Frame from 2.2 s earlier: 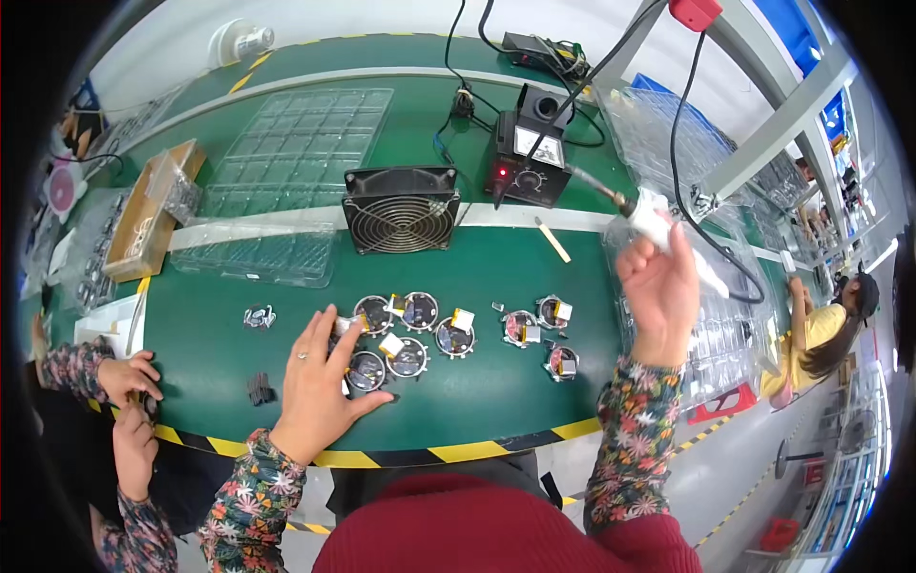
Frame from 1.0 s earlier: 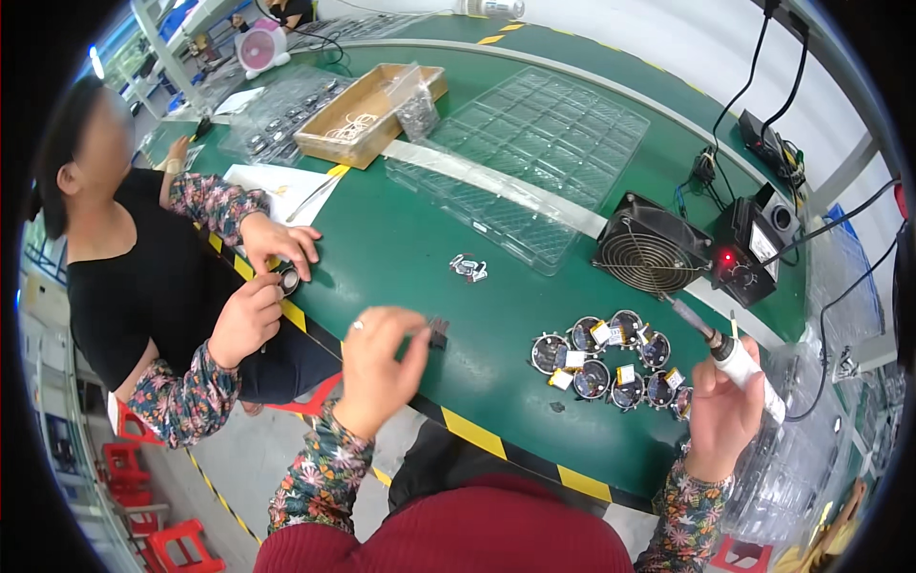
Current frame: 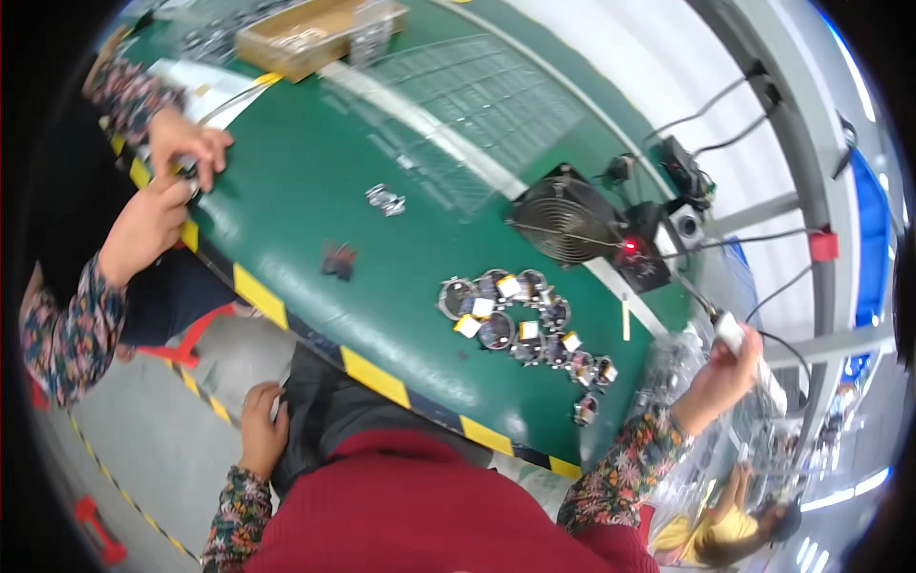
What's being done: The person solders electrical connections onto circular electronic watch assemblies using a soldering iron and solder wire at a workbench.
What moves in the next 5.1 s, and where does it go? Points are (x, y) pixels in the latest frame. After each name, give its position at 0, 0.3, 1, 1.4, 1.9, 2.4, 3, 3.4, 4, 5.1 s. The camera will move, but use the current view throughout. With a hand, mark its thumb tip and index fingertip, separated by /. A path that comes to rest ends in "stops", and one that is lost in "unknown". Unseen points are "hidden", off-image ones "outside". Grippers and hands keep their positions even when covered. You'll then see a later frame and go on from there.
white-handled soldering iron: (730, 334) (745, 283) (713, 252) hidden hidden hidden hidden hidden (703, 249) (703, 249)
thin solder wire: hidden hidden hidden hidden hidden hidden (291, 431) (199, 452) (246, 561) (224, 416)
left hand: (286, 407)/(286, 394) (289, 411)/(288, 399) (297, 455)/(288, 445) (288, 452)/(277, 442) (259, 487)/(241, 483) (305, 533)/(291, 530) (304, 533)/(290, 531) (265, 499)/(249, 495) (276, 542)/(277, 543) (192, 420)/(215, 387)
right hand: (759, 337)/(748, 327) (756, 274)/(753, 277) (709, 244)/(708, 233) (709, 252)/(706, 235) (304, 414)/(289, 403) (289, 406)/(291, 402) (284, 426)/(295, 422) (216, 473)/(226, 469) (252, 542)/(264, 545) (248, 428)/(258, 425)

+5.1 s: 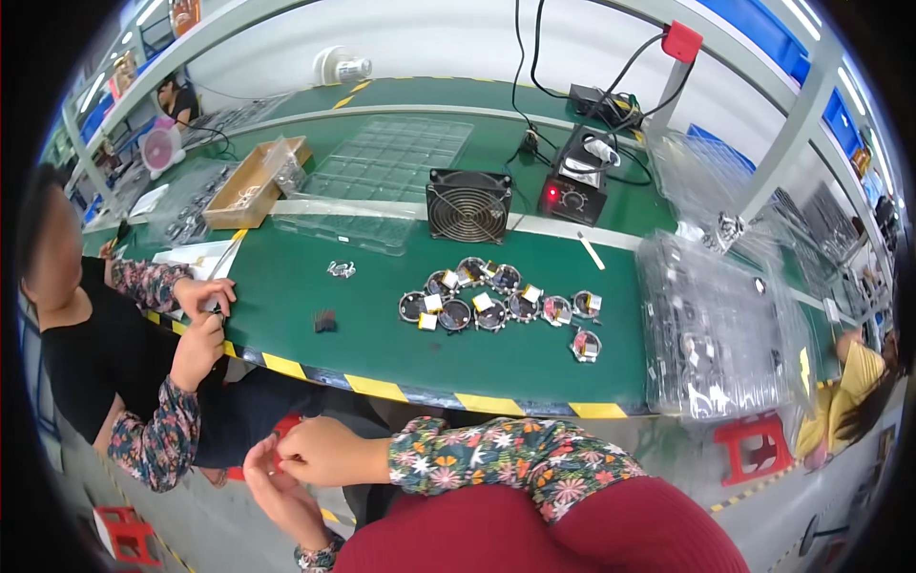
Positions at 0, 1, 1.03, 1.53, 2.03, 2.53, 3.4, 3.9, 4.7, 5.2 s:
white-handled soldering iron: (600, 150) (605, 155) (605, 156) (661, 242) (573, 278) (515, 255) (492, 290) stops
thin solder wire: (278, 461) (392, 320) (391, 318) (420, 297) (420, 304) (391, 320) stops
left hand: (254, 468)/(268, 443) (388, 326)/(393, 322) (388, 324)/(393, 321) (412, 302)/(416, 299) (415, 313)/(418, 306) (389, 324)/(386, 317) (392, 329)/(389, 319) stops
right hand: (297, 465)/(306, 465) (594, 161)/(614, 138) (595, 157)/(611, 140) (697, 245)/(674, 241) (618, 282)/(592, 275) (561, 267)/(538, 259) (508, 310)/(514, 298) stops

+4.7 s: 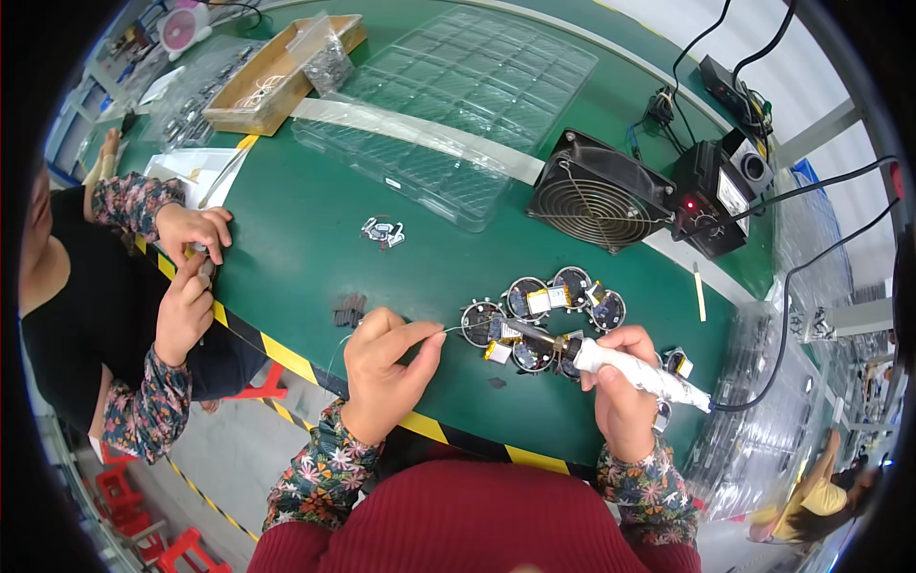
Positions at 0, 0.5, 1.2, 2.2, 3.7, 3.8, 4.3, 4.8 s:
white-handled soldering iron: (607, 361) (603, 360) (604, 360) (623, 360) (791, 401) (788, 398) (787, 390) (779, 362)
thin solder wire: (444, 331) (447, 332) (452, 333) (418, 307) hidden hidden hidden (705, 368)
left hand: (441, 339)/(440, 328) (446, 340)/(443, 331) (451, 340)/(448, 331) (414, 320)/(418, 311) (687, 214)/(688, 232) (689, 212)/(690, 231) (684, 210)/(687, 230) (711, 372)/(702, 388)
right hand: (608, 368)/(611, 340) (611, 366)/(612, 340) (620, 362)/(613, 338) (639, 361)/(622, 342) (807, 415)/(799, 393) (806, 411)/(798, 391) (804, 402)/(797, 383) (802, 377)/(789, 360)

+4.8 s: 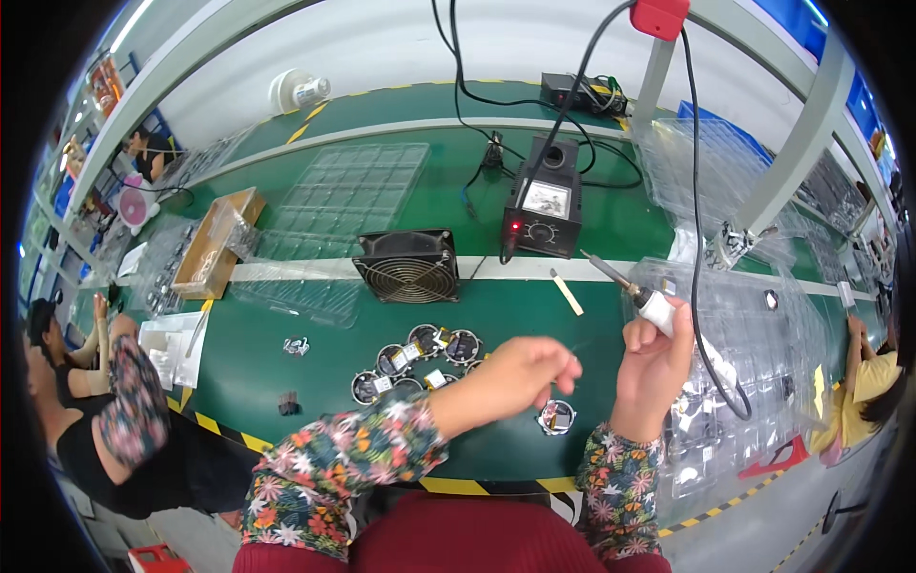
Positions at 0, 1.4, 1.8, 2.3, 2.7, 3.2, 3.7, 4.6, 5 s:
white-handled soldering iron: (658, 311) (548, 326) (540, 333) (475, 364) (422, 387) (415, 391) (416, 389) (435, 375) (440, 372)
thin solder wire: (570, 358) (270, 395) (263, 382) (287, 382) (384, 433) (383, 435) (381, 432) (350, 369) (322, 404)
small black wired component: hidden (295, 413) (285, 398) (311, 401) (390, 427) (394, 435) (392, 431) (363, 385) (380, 400)
left hand: (573, 358)/(582, 377) (301, 412)/(293, 406) (289, 400)/(284, 394) (309, 408)/(309, 398) (389, 437)/(384, 425) (400, 443)/(392, 431) (395, 436)/(395, 432) (363, 389)/(361, 385) (379, 402)/(379, 400)
right hand: (697, 308)/(672, 302) (588, 306)/(548, 305) (577, 309)/(536, 304) (509, 372)/(481, 343) (411, 437)/(408, 382) (408, 433)/(399, 387) (404, 431)/(401, 386) (438, 418)/(448, 355) (442, 406)/(447, 354)

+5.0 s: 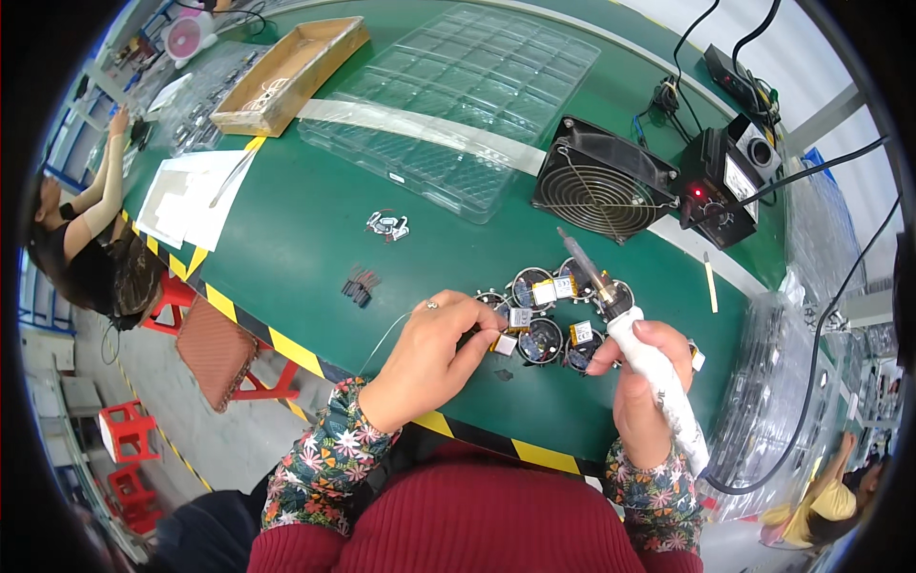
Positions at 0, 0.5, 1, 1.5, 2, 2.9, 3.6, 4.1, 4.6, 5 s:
white-handled soldering iron: (638, 344) (641, 348) (652, 391) (599, 383) (594, 371) stops
thin solder wire: (408, 315) (467, 324) (438, 297) (441, 300) (443, 302) stops
round watch assembly with battery: (492, 312) (483, 339) (471, 342) stops
small black wired component: (495, 331) (497, 344) (460, 343) (463, 345) (468, 350) stops
left hand: (492, 333)/(493, 329) (494, 353)/(496, 347) (459, 349)/(453, 344) (466, 350)/(458, 346) stops
right hand: (640, 393)/(642, 319) (646, 398)/(642, 320) (666, 412)/(664, 363) (585, 392)/(602, 356) (574, 382)/(587, 348) stops

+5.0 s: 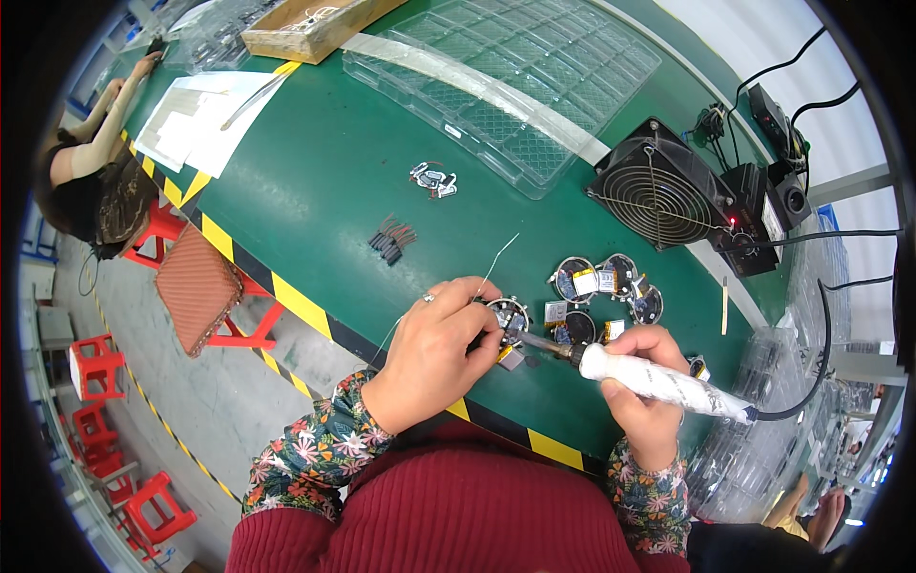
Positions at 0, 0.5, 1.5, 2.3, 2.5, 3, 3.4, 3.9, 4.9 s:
thin solder wire: (485, 278) (484, 277) (482, 275) (485, 278) (489, 277) (491, 281) (497, 286) stops

